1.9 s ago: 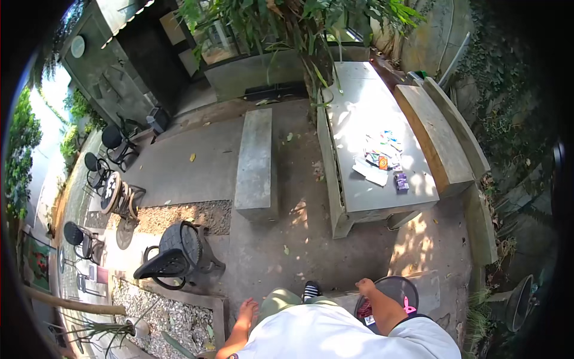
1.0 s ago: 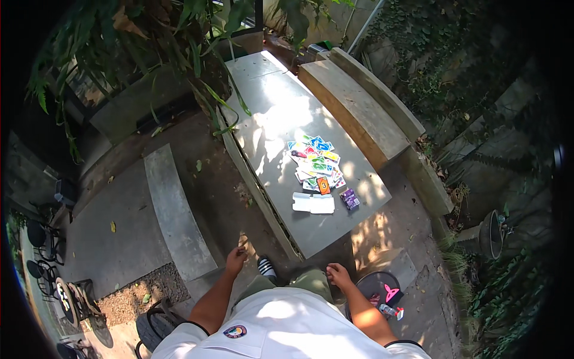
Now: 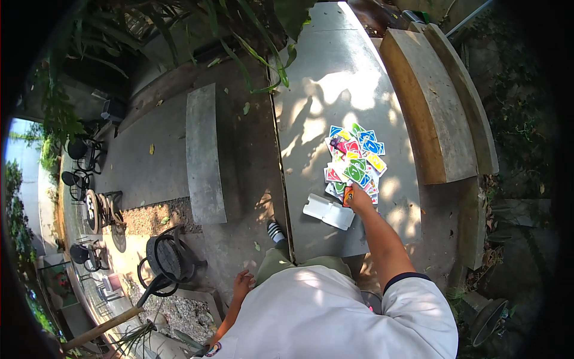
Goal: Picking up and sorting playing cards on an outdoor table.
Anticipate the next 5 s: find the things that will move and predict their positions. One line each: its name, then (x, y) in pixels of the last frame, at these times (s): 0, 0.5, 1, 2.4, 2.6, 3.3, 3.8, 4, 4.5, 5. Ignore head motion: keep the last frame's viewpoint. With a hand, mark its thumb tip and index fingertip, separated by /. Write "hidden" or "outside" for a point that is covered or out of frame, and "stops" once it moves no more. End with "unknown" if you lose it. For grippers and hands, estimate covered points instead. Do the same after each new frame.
red 3 UNO card: (347, 196) (349, 203) hidden (327, 243) (324, 254) (303, 251) (300, 253) (296, 244) (288, 267) (299, 259)
black wild UNO card: hidden hidden (304, 212) (314, 231) (311, 240) hidden hidden hidden hidden hidden
left hand: (248, 276)/(247, 270) (254, 250)/(256, 246) (306, 211)/(314, 212) (316, 233)/(317, 232) (311, 249)/(313, 246) (312, 241)/(312, 255) (306, 239)/(310, 248) (297, 231)/(301, 236) (280, 256)/(289, 257) (294, 246)/(301, 247)
right hand: (348, 201)/(354, 185) (348, 207)/(352, 204) (290, 237)/(295, 233) (342, 261)/(346, 257) (323, 255)/(325, 251) (293, 263)/(311, 254) (288, 259)/(301, 244) (309, 240)/(319, 231) (357, 183)/(361, 173) (355, 193)/(360, 183)

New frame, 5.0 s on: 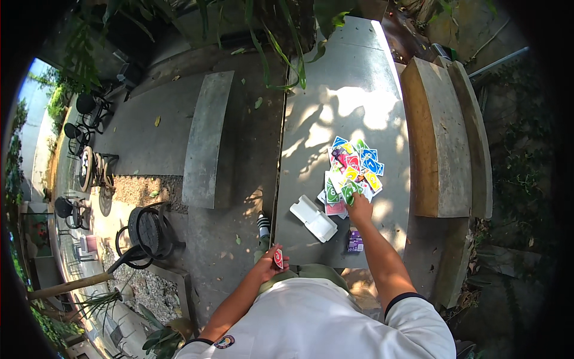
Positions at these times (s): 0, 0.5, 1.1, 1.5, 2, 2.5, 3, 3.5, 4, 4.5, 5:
red 3 UNO card: (278, 259) (306, 244) hidden hidden hidden hidden hidden hidden hidden hidden hidden
green 6 UNO card: (350, 191) (353, 189) (312, 230) (307, 245) (283, 259) (285, 265) hidden hidden hidden hidden hidden
blue 2 UNO card: hidden hidden (338, 205) (338, 205) (337, 207) (331, 220) (295, 292) (299, 295) (358, 293) (390, 284) (374, 263)
left hand: (276, 245)/(282, 248) (308, 228)/(309, 232) (303, 228)/(306, 229) (309, 230)/(315, 233) (286, 248)/(289, 246) (285, 249)/(286, 250) (300, 273)/(308, 277) (298, 281)/(308, 284) (353, 280)/(358, 284) (382, 275)/(384, 276) (374, 254)/(369, 251)
right hand: (347, 206)/(353, 197) (348, 202)/(355, 199) (314, 241)/(317, 229) (307, 256)/(313, 237) (339, 217)/(341, 198) (325, 232)/(337, 216) (292, 299)/(301, 275) (292, 299)/(304, 281) (346, 297)/(356, 281) (377, 288)/(381, 272) (392, 266)/(396, 257)

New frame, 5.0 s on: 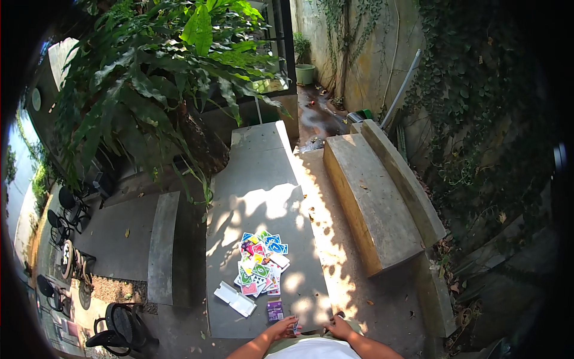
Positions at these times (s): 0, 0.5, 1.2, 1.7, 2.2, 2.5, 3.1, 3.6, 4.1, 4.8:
blue 2 UNO card: (295, 327) (309, 339) (326, 354) hidden hidden hidden hidden hidden hidden hidden
blue 7 UNO card: (275, 247) (275, 247) (275, 247) (272, 248) (273, 253) (300, 316) (301, 333) (311, 338) (316, 342) hidden
green 6 UNO card: (260, 270) (260, 270) (260, 270) (260, 270) (260, 270) (260, 270) (260, 270) (260, 270) (259, 275) (310, 339)
left hand: (297, 320)/(297, 319) (294, 331)/(290, 333) (320, 351)/(317, 348) (352, 350)/(351, 352) (318, 339)/(317, 339) (289, 321)/(298, 314) (290, 333)/(298, 323) (301, 342)/(308, 332) (306, 347)/(311, 336) (296, 336)/(304, 329)
right hand: (323, 326)/(331, 319) (347, 298)/(351, 296) (330, 267)/(333, 262) (278, 255)/(275, 242) (278, 261)/(278, 249) (305, 319)/(299, 311) (310, 329)/(296, 323) (276, 274)/(261, 261) (269, 281)/(253, 269) (322, 338)/(307, 330)

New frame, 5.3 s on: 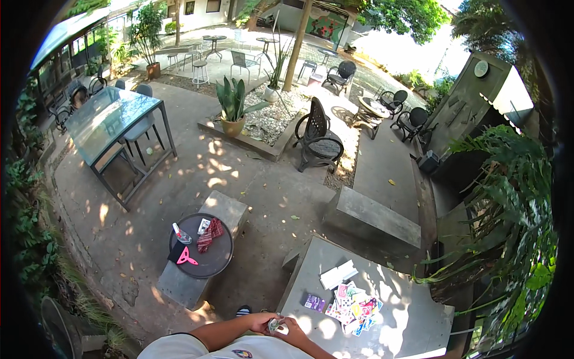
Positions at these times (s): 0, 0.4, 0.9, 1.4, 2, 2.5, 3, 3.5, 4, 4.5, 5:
green 6 UNO card: (274, 325) (264, 330) outside outside outside outside hidden hidden hidden hidden hidden
yellow UNO card: hidden (357, 310) (357, 310) (357, 308) (357, 309) (361, 313) outside outside outside outside outside
left hand: (280, 319)/(284, 321) (268, 322)/(268, 320) (287, 347)/(287, 349) (283, 353)/(285, 353) (287, 354)/(287, 354) (288, 351)/(286, 351) (303, 349)/(302, 346) (299, 347)/(301, 340) (292, 346)/(304, 349) (291, 357)/outside outside
right hand: (274, 333)/(281, 321) (327, 338)/(337, 330) (339, 330)/(352, 311) (340, 323)/(350, 311) (345, 319)/(353, 306) (356, 314)/(358, 306) (314, 356)/(308, 351) outside/(306, 351) outside/(293, 357) outside (347, 348)/(353, 336)

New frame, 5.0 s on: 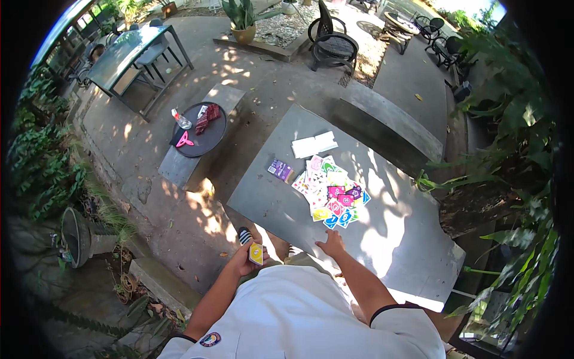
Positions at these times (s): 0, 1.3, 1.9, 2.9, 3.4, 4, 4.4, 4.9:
yellow UNO card: (257, 253) (228, 241) (242, 214) hidden hidden hidden hidden hidden
red UNO card: (335, 206) (320, 215) (278, 210) (259, 194) (258, 187) (257, 204) hidden hidden
yellow 2 UNO card: (321, 214) (321, 214) (321, 214) (321, 214) (316, 214) (291, 207) (259, 205) (269, 234)
left hand: (251, 239)/(261, 242) (228, 228)/(230, 230) (250, 199)/(254, 206) (266, 193)/(269, 196) (265, 185)/(265, 189) (264, 194)/(267, 202) (263, 190)/(276, 204) (269, 218)/(280, 228)
right hand: (317, 243)/(328, 231) (317, 225)/(330, 219) (282, 216)/(286, 218) (306, 222)/(325, 210) (312, 222)/(325, 213) (297, 212)/(298, 209) (267, 207)/(274, 197) (265, 244)/(273, 229)

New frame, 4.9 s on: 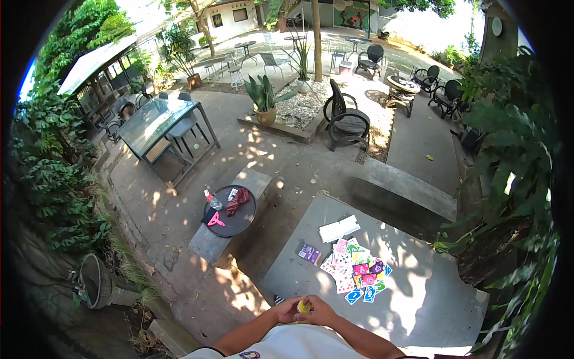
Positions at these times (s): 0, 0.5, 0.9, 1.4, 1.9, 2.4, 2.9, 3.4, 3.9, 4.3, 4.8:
yellow 2 UNO card: (304, 307) (279, 328) (273, 340) (271, 340) (274, 337) (293, 330) hidden hidden hidden hidden hidden
blue 6 UNO card: (370, 293) (370, 293) (369, 292) (370, 289) (369, 294) (317, 319) (314, 331) (315, 319) (284, 309) (269, 293) hidden
blue 1 UNO card: (354, 295) (354, 295) (354, 295) (354, 295) (354, 295) (354, 295) (354, 295) (354, 295) (350, 294) (341, 303) (288, 296)
left hand: (303, 294)/(312, 302) (276, 319)/(284, 317) (270, 329)/(278, 332) (267, 328)/(276, 329) (270, 325)/(278, 327) (297, 317)/(297, 318) (307, 314)/(313, 315) (308, 309)/(314, 310) (275, 301)/(281, 304) (263, 286)/(269, 290) (291, 286)/(298, 292)
right hand: (299, 316)/(306, 303) (352, 302)/(356, 305) (360, 299)/(371, 299) (361, 294)/(373, 293) (363, 298)/(368, 299) (316, 321)/(316, 314) (308, 337)/(308, 317) (322, 315)/(328, 304) (343, 301)/(360, 289) (343, 304)/(354, 303) (293, 299)/(294, 292)

